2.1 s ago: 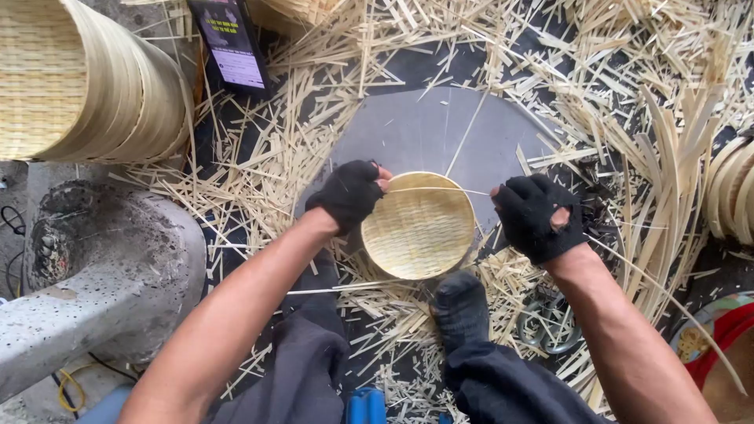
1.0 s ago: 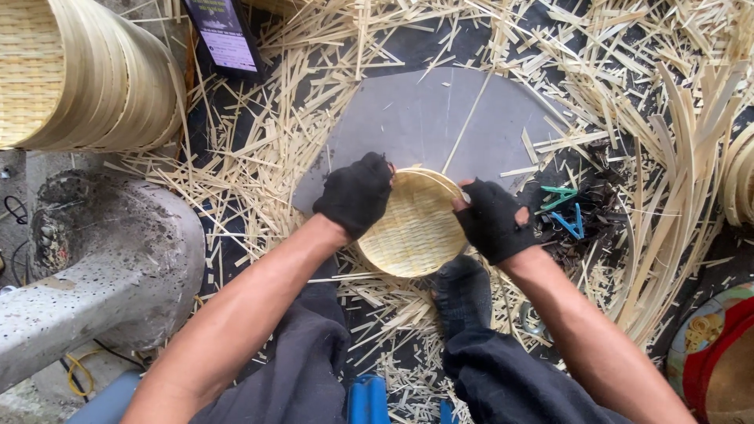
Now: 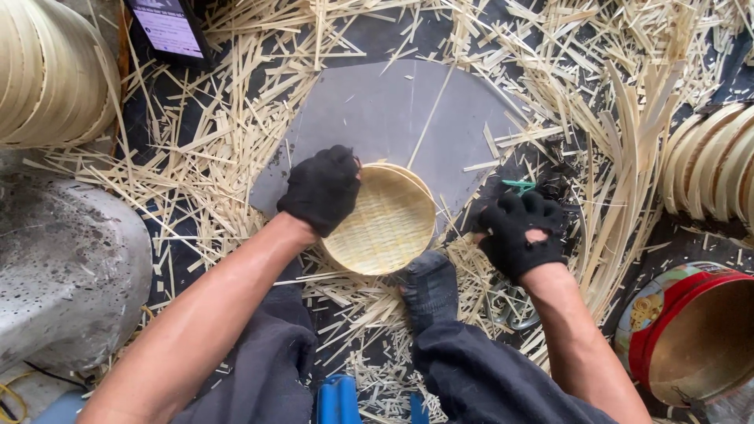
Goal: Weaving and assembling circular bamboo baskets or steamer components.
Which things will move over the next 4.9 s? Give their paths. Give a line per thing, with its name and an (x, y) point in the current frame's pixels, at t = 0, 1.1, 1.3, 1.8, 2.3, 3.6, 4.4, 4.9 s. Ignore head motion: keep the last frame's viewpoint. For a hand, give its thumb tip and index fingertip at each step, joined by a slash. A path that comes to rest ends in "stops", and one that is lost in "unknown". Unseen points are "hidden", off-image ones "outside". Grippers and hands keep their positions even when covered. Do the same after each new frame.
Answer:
round woven bamboo basket: (378, 219) (369, 219) (369, 219) (384, 215) (372, 227) (379, 224) (376, 228) (384, 235)
thin bamboo rim strip: (419, 184) (369, 166) (367, 169) (396, 161) (411, 172) (417, 189) (411, 188) (399, 184)
black binder clip: hidden (341, 166) (330, 174) (405, 264) stops
left hand: (355, 174)/(353, 169) (349, 173)/(346, 169) (347, 174)/(347, 166) (348, 190)/(335, 173) (354, 181)/(348, 174) (362, 174)/(356, 167) (368, 178)/(364, 171) (363, 191)/(354, 182)
right hand: (481, 236)/(482, 223) (384, 166)/(376, 156) (376, 173)/(365, 164) (420, 167)/(409, 162) (422, 178)/(430, 177) (424, 204)/(427, 189) (418, 199)/(422, 198) (413, 198)/(416, 194)

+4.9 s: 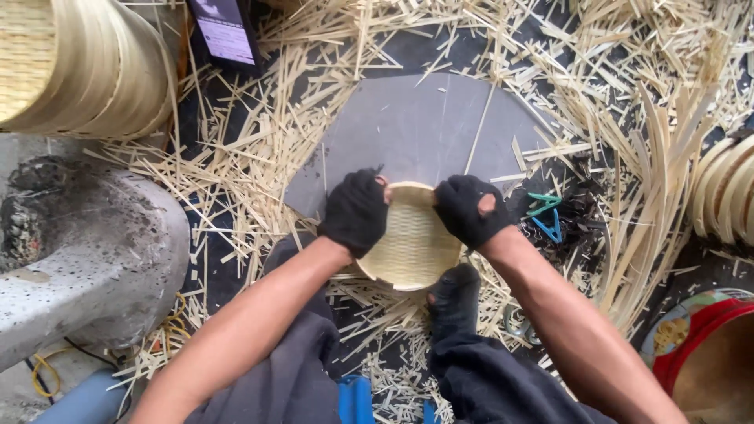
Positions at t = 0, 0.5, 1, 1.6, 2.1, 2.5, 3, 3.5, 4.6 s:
thin bamboo rim strip: (424, 186) (439, 201) (423, 187) (438, 199) (427, 186) (427, 193) (428, 203) (413, 180) (423, 175)
left hand: (388, 192)/(380, 183) (391, 188)/(385, 185) (392, 191)/(385, 182) (390, 175)/(383, 173) (388, 192)/(385, 184) (391, 194)/(394, 181) (392, 198)/(398, 183) (384, 196)/(390, 177) (385, 186)/(386, 180)
right hand: (437, 201)/(441, 196) (455, 212)/(457, 214) (436, 202)/(442, 201) (449, 222)/(456, 201) (442, 201)/(446, 200) (441, 209)/(444, 197) (440, 219)/(449, 191) (442, 197)/(441, 189) (446, 186)/(450, 189)

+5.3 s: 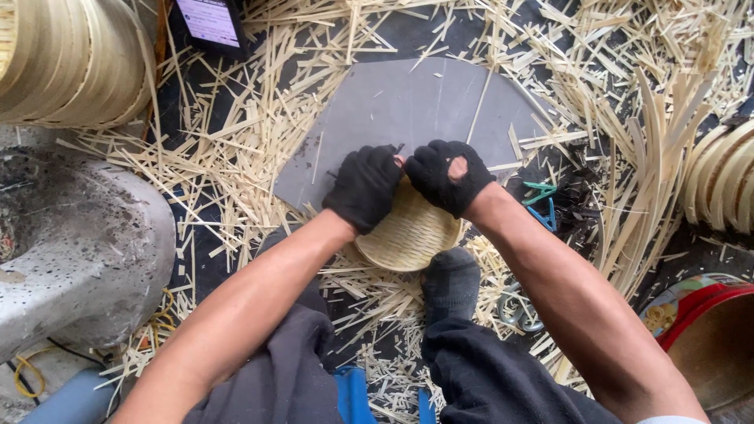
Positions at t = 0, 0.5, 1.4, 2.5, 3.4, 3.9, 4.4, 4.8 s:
black binder clip: hidden (445, 185) (445, 178) hidden (415, 178) stops
left hand: (394, 173)/(400, 163) (393, 169)/(396, 160) (401, 175)/(407, 167) (407, 174)/(401, 169) (356, 249)/(363, 173) (354, 250)/(363, 174) (355, 243)/(385, 196) (350, 247)/(387, 183)
right hand: (419, 175)/(417, 171) (439, 196)/(449, 191) (443, 202)/(441, 175) (445, 197)/(450, 189) (447, 235)/(445, 190) (449, 232)/(445, 191) (441, 243)/(430, 185) (448, 242)/(431, 181)

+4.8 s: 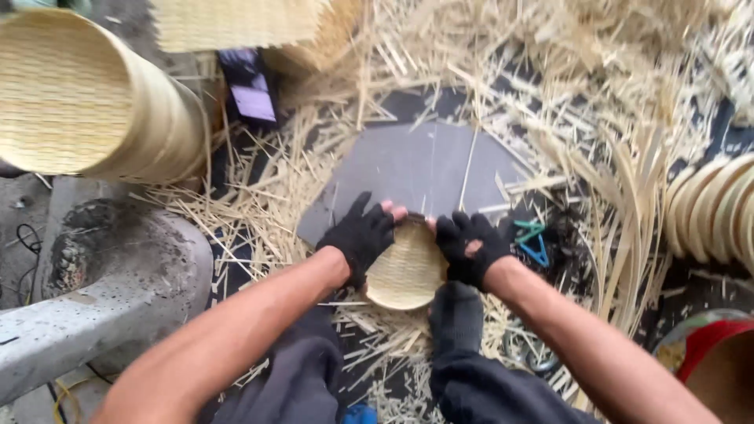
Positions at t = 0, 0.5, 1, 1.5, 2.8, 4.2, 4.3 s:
round woven bamboo basket: (404, 261) (420, 234) (420, 246) (410, 235) (409, 241) (416, 256) (416, 255)
left hand: (360, 282)/(392, 225) (376, 230)/(376, 218) (395, 220)/(399, 210) (381, 207)/(384, 197) (391, 211)/(394, 205) (405, 233)/(411, 230) (407, 232)/(413, 225)
right hand: (450, 278)/(431, 222) (475, 193)/(474, 179) (443, 216)/(441, 211) (459, 220)/(454, 213) (439, 209)/(432, 208) (423, 229)/(415, 225) (427, 225)/(420, 223)

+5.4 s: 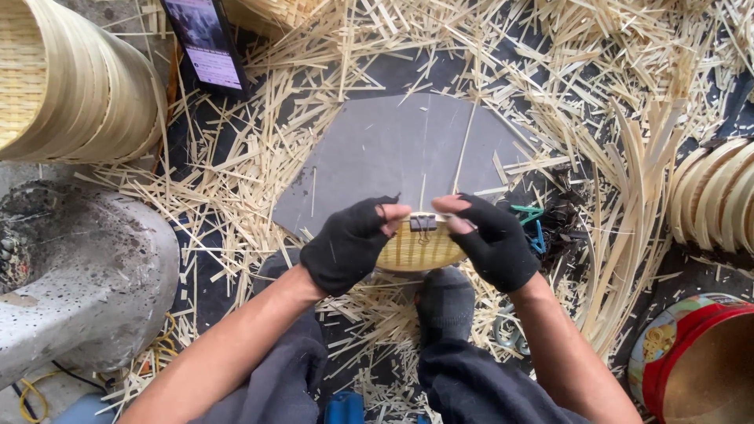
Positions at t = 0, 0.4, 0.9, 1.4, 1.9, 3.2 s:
round woven bamboo basket: (419, 243) (419, 246) (416, 234) (421, 236) (406, 226) (415, 223)
left hand: (394, 223)/(406, 205) (405, 231)/(420, 212) (378, 211)/(384, 200) (370, 214)/(375, 209) (357, 204)/(356, 186) (398, 194)/(403, 189)
right hand: (452, 223)/(442, 204) (439, 231)/(429, 217) (461, 212)/(450, 196) (472, 203)/(462, 191) (462, 217)/(459, 205) (440, 176)/(435, 167)

